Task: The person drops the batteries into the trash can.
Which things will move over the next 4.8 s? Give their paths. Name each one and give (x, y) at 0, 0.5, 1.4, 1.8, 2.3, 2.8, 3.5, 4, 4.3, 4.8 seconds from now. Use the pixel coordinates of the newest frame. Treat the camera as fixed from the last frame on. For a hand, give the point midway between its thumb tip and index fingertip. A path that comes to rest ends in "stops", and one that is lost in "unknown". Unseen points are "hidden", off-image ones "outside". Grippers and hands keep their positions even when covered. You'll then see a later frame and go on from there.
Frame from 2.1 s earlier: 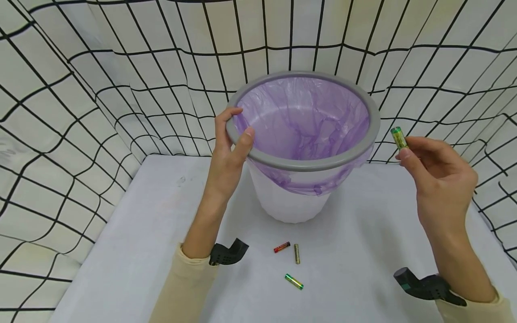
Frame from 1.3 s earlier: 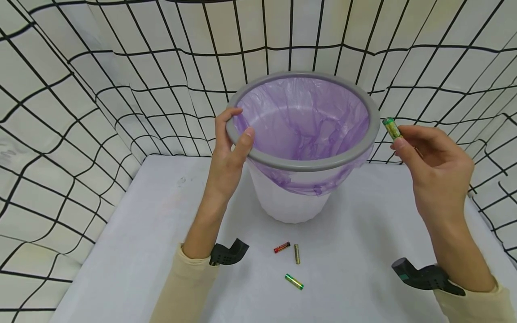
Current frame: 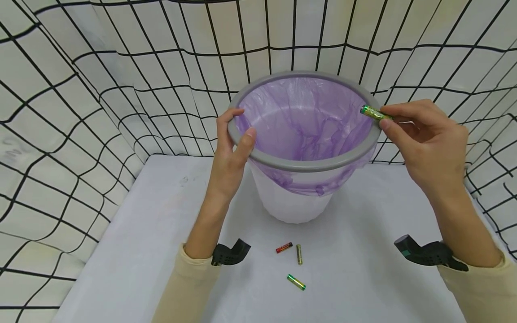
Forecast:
green and gold battery: (373, 113) (363, 109) hidden hidden hidden hidden hidden hidden hidden hidden
right hand: (373, 119) (365, 113) (363, 116) (375, 127) (377, 149) (360, 173) (342, 197) (329, 216) (320, 225) (305, 248)

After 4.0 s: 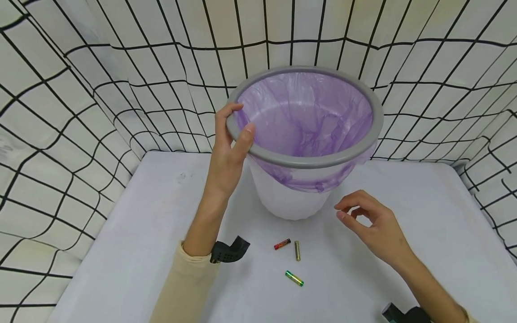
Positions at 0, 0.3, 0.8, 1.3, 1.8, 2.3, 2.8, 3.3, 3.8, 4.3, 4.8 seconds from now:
green and gold battery: (294, 278) (294, 278) (294, 278) (294, 278) (294, 278) (294, 278) (296, 280) (298, 276) (304, 259) (312, 250) (324, 240)
right hand: (327, 213) (318, 222) (303, 245) (295, 261) (291, 272) (283, 282) (284, 284) (286, 279) (292, 261) (299, 251) (312, 241)

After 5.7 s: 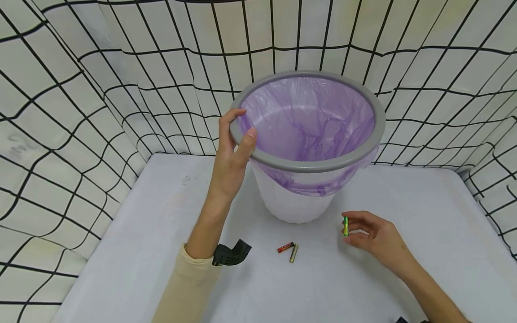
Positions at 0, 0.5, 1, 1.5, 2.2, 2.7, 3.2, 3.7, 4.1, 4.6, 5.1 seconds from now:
green and gold battery: (346, 226) (356, 218) (369, 209) (377, 197) (395, 184) (402, 174) (406, 161) (409, 151) (412, 142) (400, 131) (386, 125)
right hand: (333, 226) (343, 219) (356, 209) (364, 199) (381, 185) (388, 176) (392, 164) (394, 156) (398, 147) (388, 136) (375, 129)

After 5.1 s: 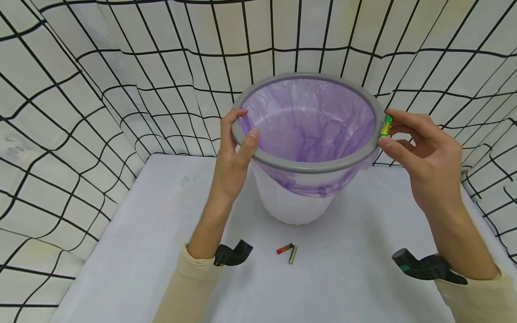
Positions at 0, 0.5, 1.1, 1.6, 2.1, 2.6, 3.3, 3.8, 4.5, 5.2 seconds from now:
green and gold battery: (385, 127) (378, 122) (315, 158) hidden hidden hidden hidden hidden hidden hidden
right hand: (375, 130) (366, 124) (364, 124) (372, 136) (374, 155) (364, 177) (343, 201) (324, 216) (310, 228) (299, 244)

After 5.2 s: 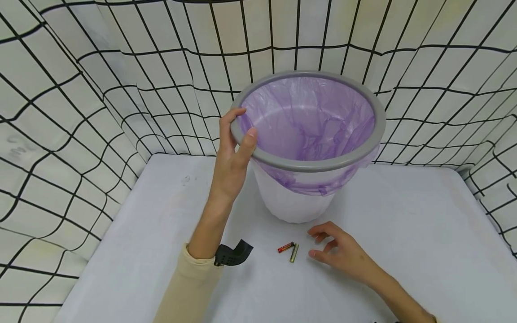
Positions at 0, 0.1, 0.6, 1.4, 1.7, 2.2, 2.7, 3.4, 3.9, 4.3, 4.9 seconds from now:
slim gold battery: (294, 253) (294, 253) (294, 253) (295, 253) (295, 252) (298, 251) (305, 252) (326, 237) (344, 222) (353, 212) (362, 202)
right hand: (300, 242) (298, 245) (290, 249) (281, 254) (280, 254) (283, 253) (292, 252) (313, 237) (331, 223) (341, 213) (349, 204)

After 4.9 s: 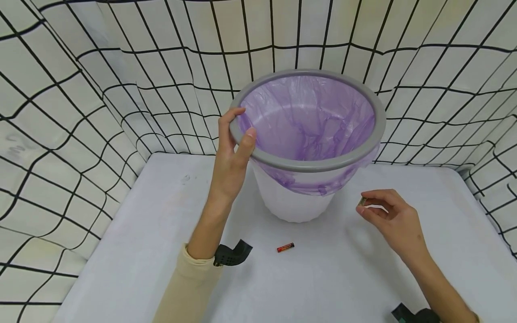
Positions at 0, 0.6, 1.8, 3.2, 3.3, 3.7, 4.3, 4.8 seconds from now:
slim gold battery: (362, 202) (369, 192) (389, 167) (388, 132) (383, 131) (377, 126) hidden hidden
right hand: (349, 203) (357, 194) (378, 172) (379, 136) (374, 135) (369, 131) (369, 134) (373, 154)

